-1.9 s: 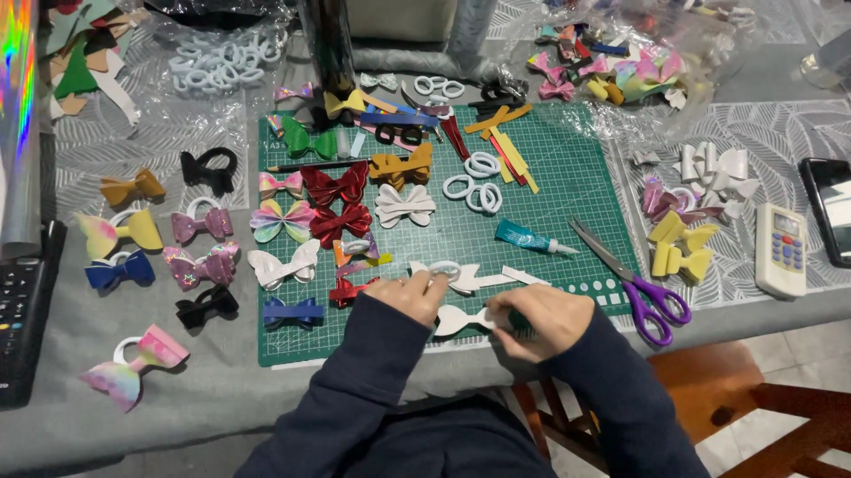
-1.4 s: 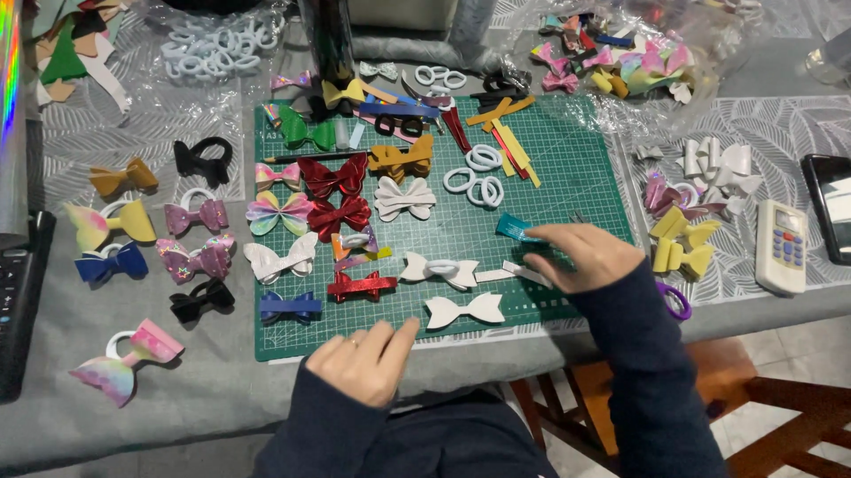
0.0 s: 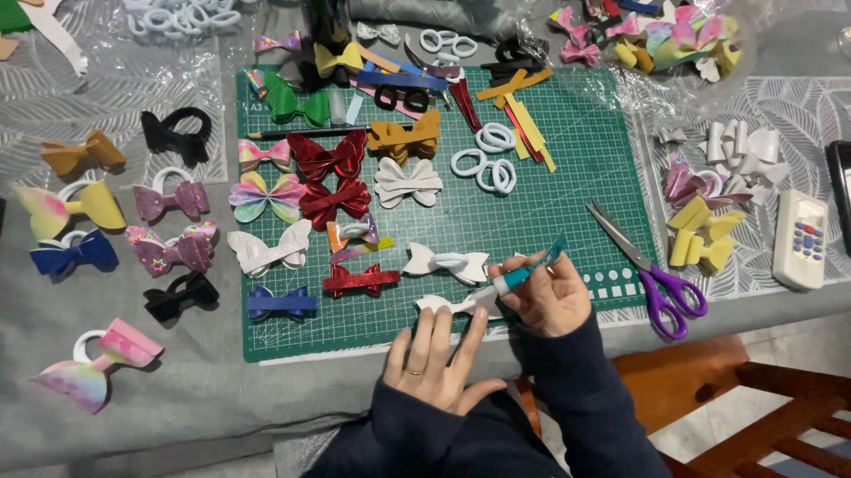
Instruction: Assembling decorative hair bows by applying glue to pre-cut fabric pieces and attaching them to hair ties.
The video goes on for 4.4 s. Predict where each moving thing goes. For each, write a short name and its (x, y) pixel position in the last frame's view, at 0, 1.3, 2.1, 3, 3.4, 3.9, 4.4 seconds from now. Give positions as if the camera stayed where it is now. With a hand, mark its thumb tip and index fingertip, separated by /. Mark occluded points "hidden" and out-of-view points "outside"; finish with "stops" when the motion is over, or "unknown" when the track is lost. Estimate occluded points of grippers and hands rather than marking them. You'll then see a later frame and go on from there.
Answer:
teal glue tube: (524, 272) (522, 328) (538, 332) (542, 332) (548, 346) (544, 341) (544, 338)
left hand: (505, 382)/(480, 315) (497, 343)/(486, 312) (510, 345)/(502, 317) (514, 350)/(507, 322) (519, 360)/(515, 330) (512, 352)/(510, 326) (514, 355)/(509, 327)
right hand: (541, 268)/(534, 258) (557, 328)/(557, 313) (562, 324)/(566, 315) (559, 324)/(569, 319) (553, 333)/(564, 333) (546, 335)/(553, 328) (549, 331)/(555, 325)

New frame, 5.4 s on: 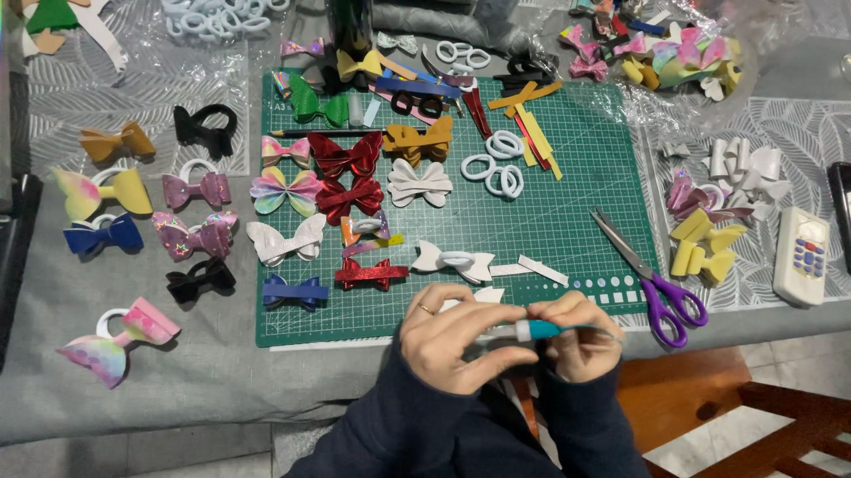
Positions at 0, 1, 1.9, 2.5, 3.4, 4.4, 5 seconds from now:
teal glue tube: (549, 329) (570, 319) (552, 289) (523, 301) (516, 297) (519, 296) (518, 306)
left hand: (528, 357)/(510, 311) (478, 332)/(479, 324) (498, 381)/(471, 326) (514, 386)/(481, 312) (512, 384)/(480, 315) (512, 382)/(485, 314) (510, 382)/(486, 320)
right hand: (553, 332)/(549, 323) (584, 320)/(571, 314) (564, 287)/(558, 282) (520, 301)/(520, 291) (510, 295)/(513, 292) (515, 295)/(516, 290) (517, 297)/(519, 287)

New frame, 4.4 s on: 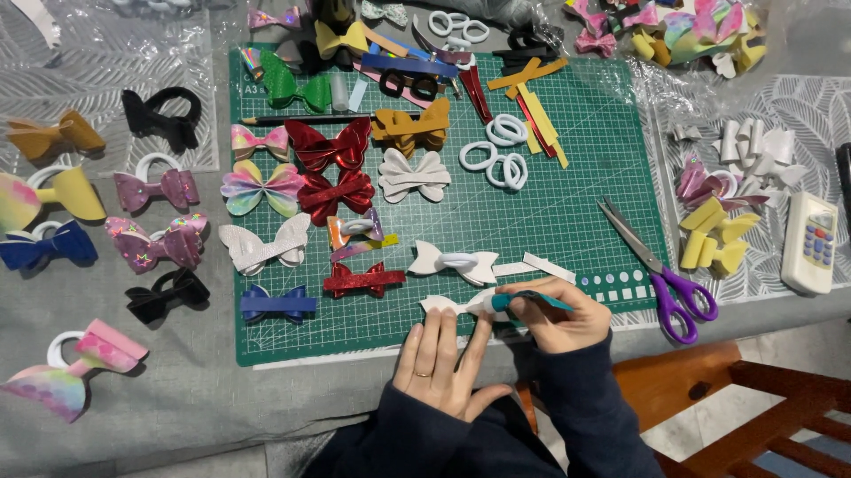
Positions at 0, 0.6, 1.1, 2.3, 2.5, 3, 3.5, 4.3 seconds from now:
teal glue tube: (520, 301) (521, 315) (579, 221) (592, 224) stops
white hair tie: (515, 170) (515, 170) (515, 170) (470, 351) (466, 352) (476, 339) (470, 321) (464, 305)
left hand: (512, 391)/(483, 321) (509, 391)/(484, 326) (514, 401)/(494, 325) (465, 361)/(462, 348) (455, 353)/(459, 336) (466, 342)/(470, 322) (465, 322)/(463, 306) (450, 312)/(446, 301)
right hand: (515, 300)/(516, 294) (519, 304)/(522, 295) (585, 226)/(586, 204) (513, 377)/(500, 362) (476, 383)/(504, 336) (483, 340)/(507, 326) (481, 336)/(503, 322) (479, 311)/(492, 296)

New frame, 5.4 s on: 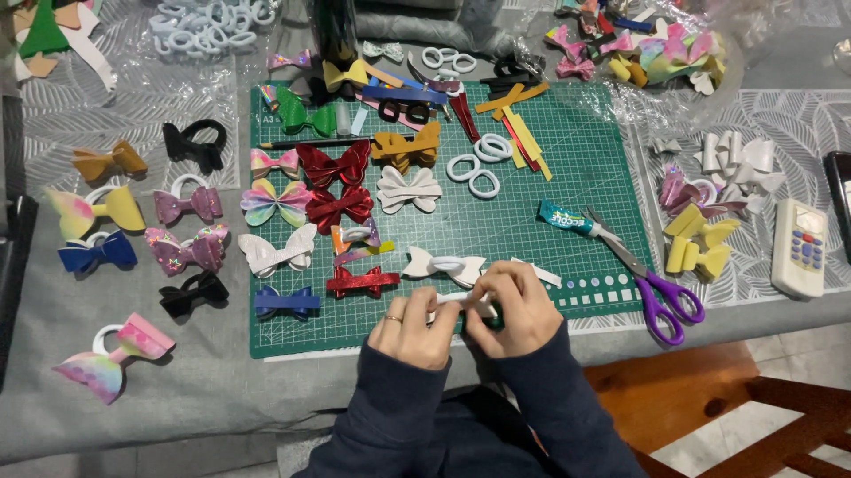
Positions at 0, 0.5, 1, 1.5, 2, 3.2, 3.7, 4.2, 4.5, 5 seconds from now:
left hand: (438, 313)/(450, 304) (433, 321)/(448, 301) (443, 329)/(443, 303) (454, 341)/(446, 300) (453, 340)/(448, 298) (453, 343)/(450, 300) (449, 341)/(448, 297) (445, 337)/(447, 296) stops
right hand: (472, 306)/(481, 286) (474, 316)/(466, 299) (470, 330)/(464, 303) (460, 343)/(466, 301) stops

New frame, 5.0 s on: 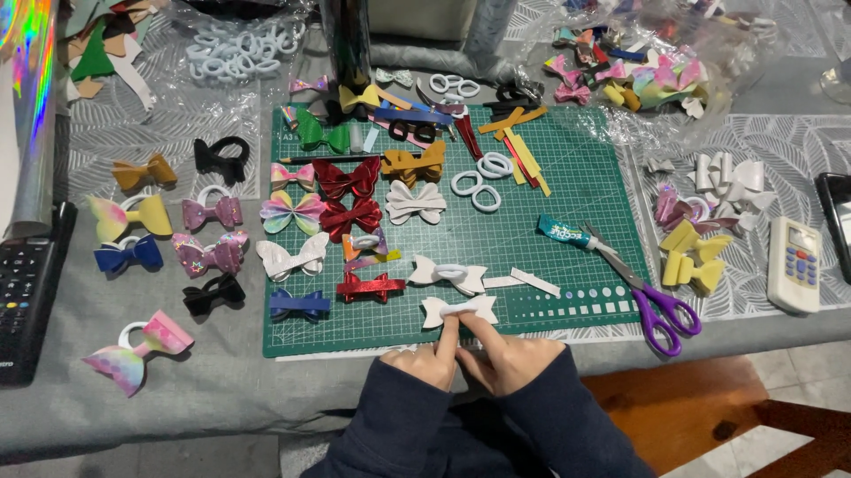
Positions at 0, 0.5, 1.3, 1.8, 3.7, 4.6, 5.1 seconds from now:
left hand: (447, 346)/(447, 308) (446, 347)/(447, 309) (446, 344)/(446, 308) (446, 345)/(447, 309) (431, 337)/(448, 304) stops
right hand: (461, 353)/(463, 311) (462, 351)/(463, 311) (459, 351)/(463, 310) (460, 350)/(465, 309) (768, 364)/(778, 330) unknown

